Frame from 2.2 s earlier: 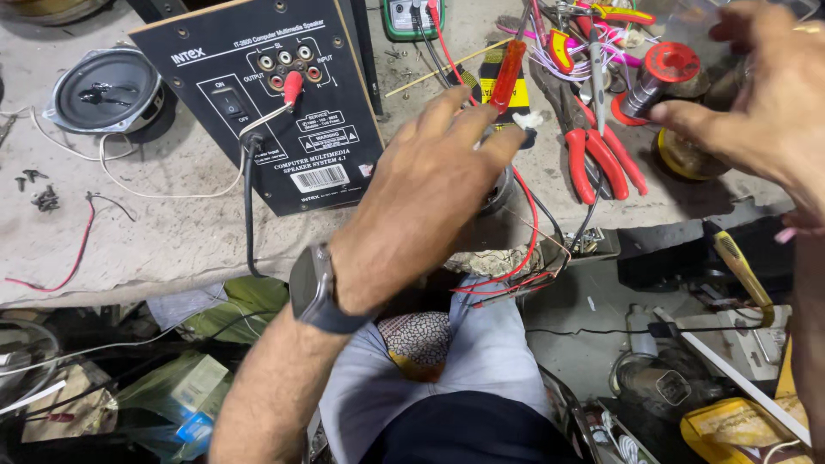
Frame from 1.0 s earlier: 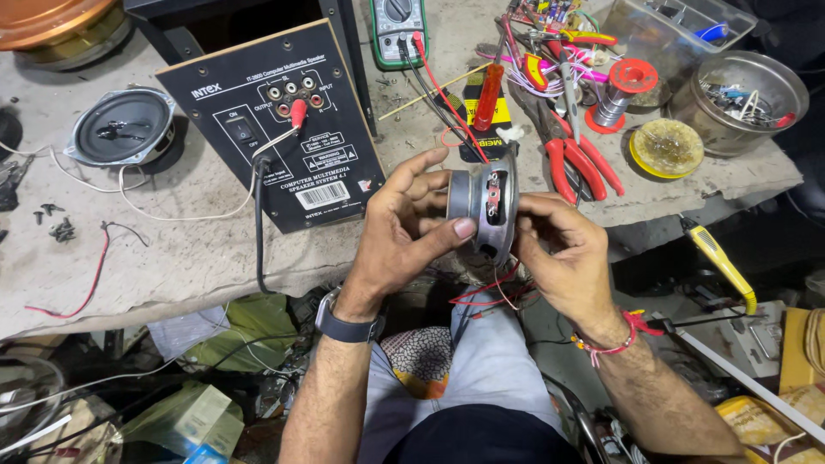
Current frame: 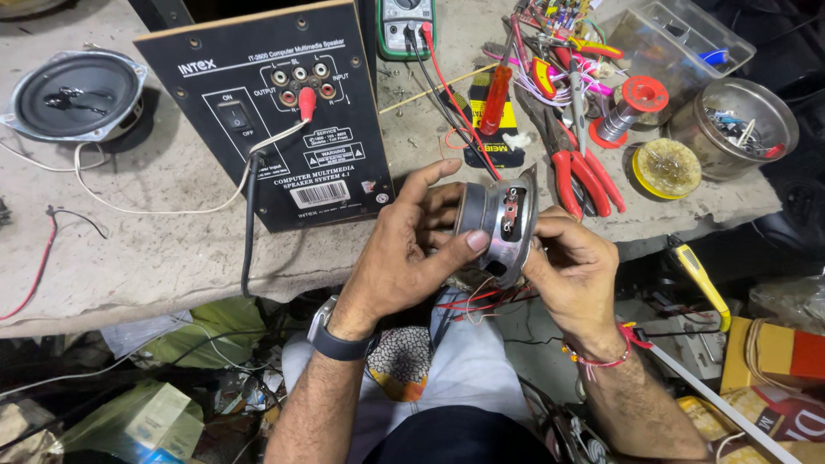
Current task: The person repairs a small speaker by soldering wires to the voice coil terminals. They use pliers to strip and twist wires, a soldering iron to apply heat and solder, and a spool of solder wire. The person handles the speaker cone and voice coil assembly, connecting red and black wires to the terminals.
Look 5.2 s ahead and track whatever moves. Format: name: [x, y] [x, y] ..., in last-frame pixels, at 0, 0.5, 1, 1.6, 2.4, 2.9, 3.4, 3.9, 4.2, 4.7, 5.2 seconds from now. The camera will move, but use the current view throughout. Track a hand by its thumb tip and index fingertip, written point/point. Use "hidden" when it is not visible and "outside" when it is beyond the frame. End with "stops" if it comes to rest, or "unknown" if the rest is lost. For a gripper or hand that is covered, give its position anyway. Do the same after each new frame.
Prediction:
small round speaker with metal frame: [500, 224] [509, 232] [508, 233] [506, 231] [487, 233] [492, 227] [502, 239] [506, 238] [485, 237] [496, 239] [536, 199]
left hand: [481, 241]/[458, 161] [491, 256]/[459, 160] [489, 259]/[465, 159] [485, 249]/[464, 164] [452, 210]/[466, 168] [468, 221]/[472, 171] [468, 240]/[475, 188] [468, 235]/[476, 184] [463, 221]/[478, 179] [445, 182]/[462, 178] [495, 205]/[479, 171]
right hand: [515, 249]/[520, 232] [533, 252]/[527, 240] [524, 251]/[525, 245] [528, 259]/[527, 236] [544, 237]/[551, 220] [513, 231]/[518, 221] [525, 235]/[527, 228] [529, 233]/[532, 227] [568, 237]/[577, 218] [568, 205]/[557, 211] [574, 239]/[559, 244]

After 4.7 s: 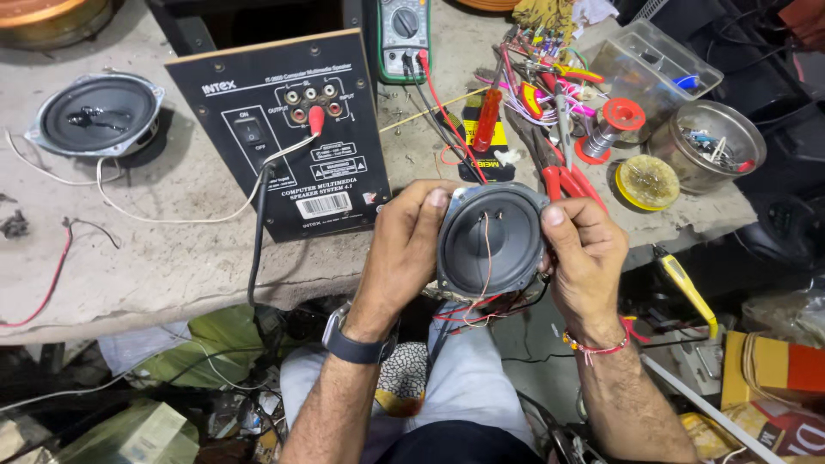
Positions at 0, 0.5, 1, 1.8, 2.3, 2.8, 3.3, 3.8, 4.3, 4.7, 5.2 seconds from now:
small round speaker with metal frame: [490, 241] [516, 203] [528, 208] [514, 203] [512, 227] [515, 209] [519, 215] [529, 251] [528, 258] stops
wire cutters with red and yellow handles: [541, 77] [541, 77] [541, 77] [541, 77] [566, 39] [577, 102] [592, 192] [617, 331] [604, 300] [595, 296] [595, 291]
left hand: [440, 189]/[457, 185] [487, 208]/[471, 178] [531, 189]/[524, 173] [505, 187]/[492, 170] [517, 208]/[498, 183] [518, 207]/[500, 185] [522, 213]/[504, 189] [527, 249]/[525, 230] [540, 264]/[535, 243] [534, 269]/[539, 251] [519, 273]/[541, 256]
right hand: [556, 209]/[547, 215] [564, 241]/[551, 247] [712, 260]/[704, 263] [591, 57]/[586, 35] [597, 53]/[612, 21] [643, 79]/[687, 22] [587, 232]/[549, 185] [670, 376]/[556, 341] [646, 337]/[551, 327] [632, 328]/[548, 321] [632, 322]/[548, 319]

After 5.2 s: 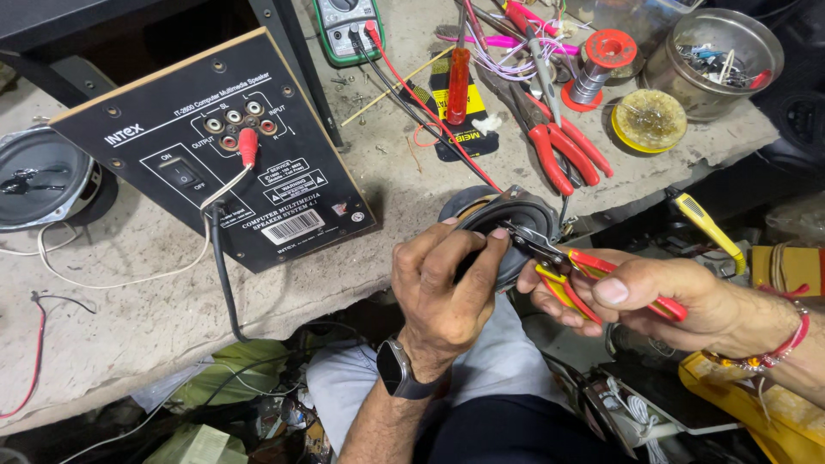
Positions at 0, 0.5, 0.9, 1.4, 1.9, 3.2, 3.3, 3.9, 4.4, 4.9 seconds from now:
small round speaker with metal frame: [500, 235] [500, 233] [500, 231] [474, 173] [481, 179] [466, 174] [467, 174] [435, 385] [429, 430] [432, 420]
wire cutters with red and yellow handles: [567, 264] [559, 263] [566, 272] [660, 84] hidden outside outside hidden hidden hidden
left hand: [488, 256]/[504, 237] [492, 248]/[503, 236] [487, 248]/[494, 232] [450, 174]/[442, 167] [467, 337]/[459, 327] [523, 225]/[397, 116] [510, 218]/[393, 116] [465, 414]/[351, 417] [358, 434]/[376, 407] [350, 419]/[371, 386]
right hand: [610, 293]/[530, 294] [598, 307]/[544, 294] [606, 310]/[534, 297] [611, 149]/[654, 15] unknown

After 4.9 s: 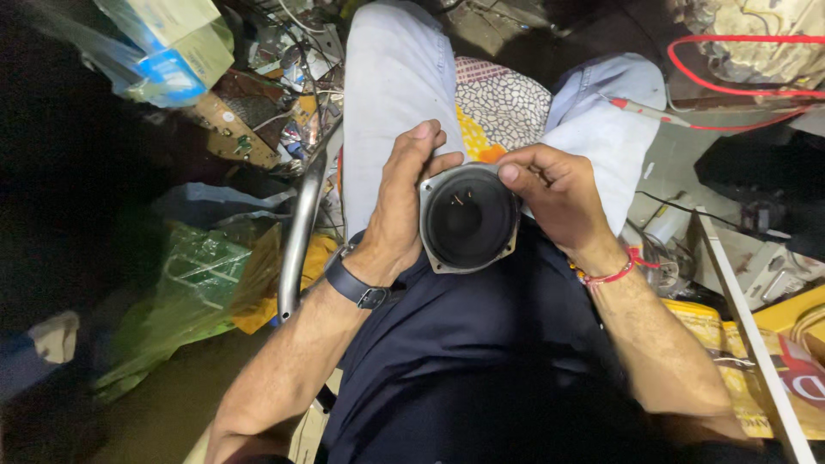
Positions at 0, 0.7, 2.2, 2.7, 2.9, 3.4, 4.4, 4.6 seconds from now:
small round speaker with metal frame: [468, 218] [533, 235] [523, 224] [527, 225] [526, 227] stops
left hand: [416, 131]/[445, 128] [498, 158]/[549, 201] [492, 137]/[557, 189] [504, 136]/[542, 196] [504, 140]/[535, 198] [506, 145]/[549, 195] [514, 146]/[552, 203] [513, 147]/[545, 208]
right hand: [506, 170]/[500, 166] [579, 226]/[597, 217] [540, 219]/[533, 201] [542, 218]/[540, 207] [543, 220]/[545, 213] [545, 217]/[558, 207] [550, 206]/[567, 192] [541, 206]/[563, 192]

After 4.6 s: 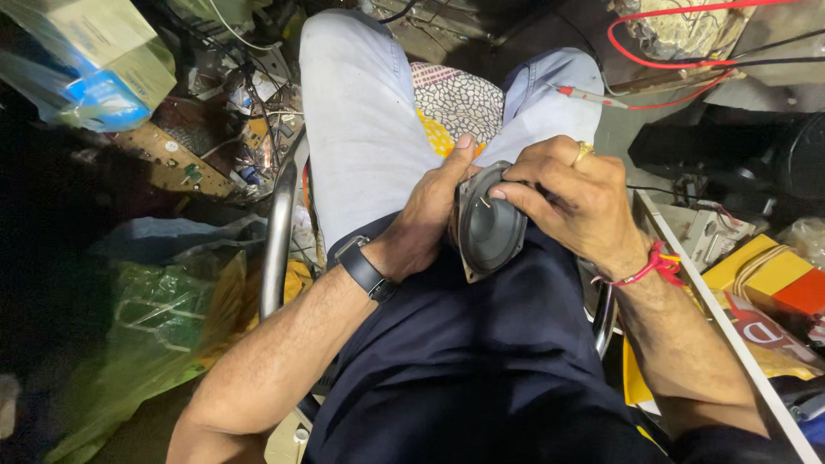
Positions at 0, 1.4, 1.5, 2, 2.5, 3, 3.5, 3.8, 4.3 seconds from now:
left hand: [462, 137]/[500, 195] [463, 140]/[507, 179] [463, 141]/[506, 179] [466, 142]/[504, 174] [466, 142]/[506, 181] [471, 145]/[498, 178] [478, 152]/[496, 180] [480, 153]/[495, 188] [455, 129]/[499, 176]
right hand: [495, 193]/[514, 177] [498, 199]/[510, 185] [499, 200]/[510, 186] [498, 197]/[511, 185] [515, 198]/[528, 157] [498, 209]/[496, 173] [498, 210]/[499, 178] [496, 210]/[497, 183] [531, 182]/[511, 188]

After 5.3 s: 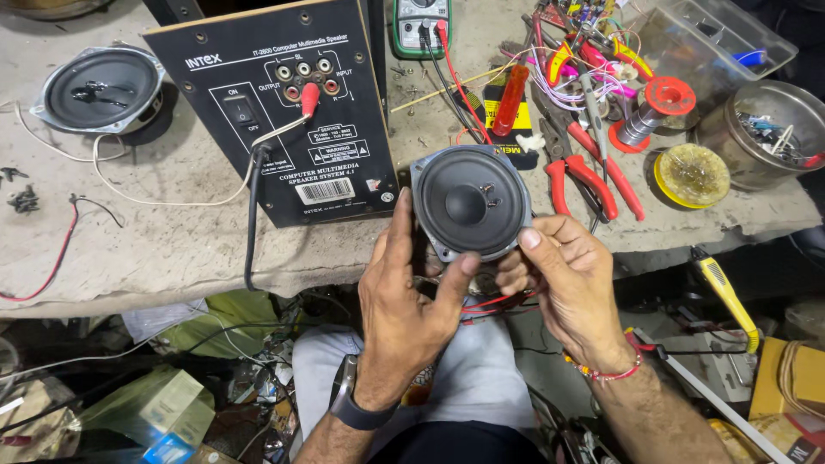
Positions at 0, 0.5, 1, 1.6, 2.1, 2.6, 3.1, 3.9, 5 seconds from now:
small round speaker with metal frame: [470, 202] [461, 193] [482, 207] [478, 203] [475, 203] [470, 200] [469, 199] [467, 202] [492, 208]
left hand: [467, 257]/[402, 195] [452, 238]/[395, 177] [506, 275]/[479, 241] [495, 274]/[473, 238] [492, 273]/[472, 240] [491, 269]/[472, 238] [491, 267]/[471, 236] [489, 270]/[469, 238] [485, 230]/[507, 212]
right hand: [533, 235]/[524, 231] [523, 201]/[518, 187] [524, 252]/[532, 237] [523, 238]/[497, 217] [526, 244]/[497, 222] [513, 229]/[496, 217] [497, 230]/[495, 210] [521, 225]/[507, 205] [505, 248]/[543, 209]

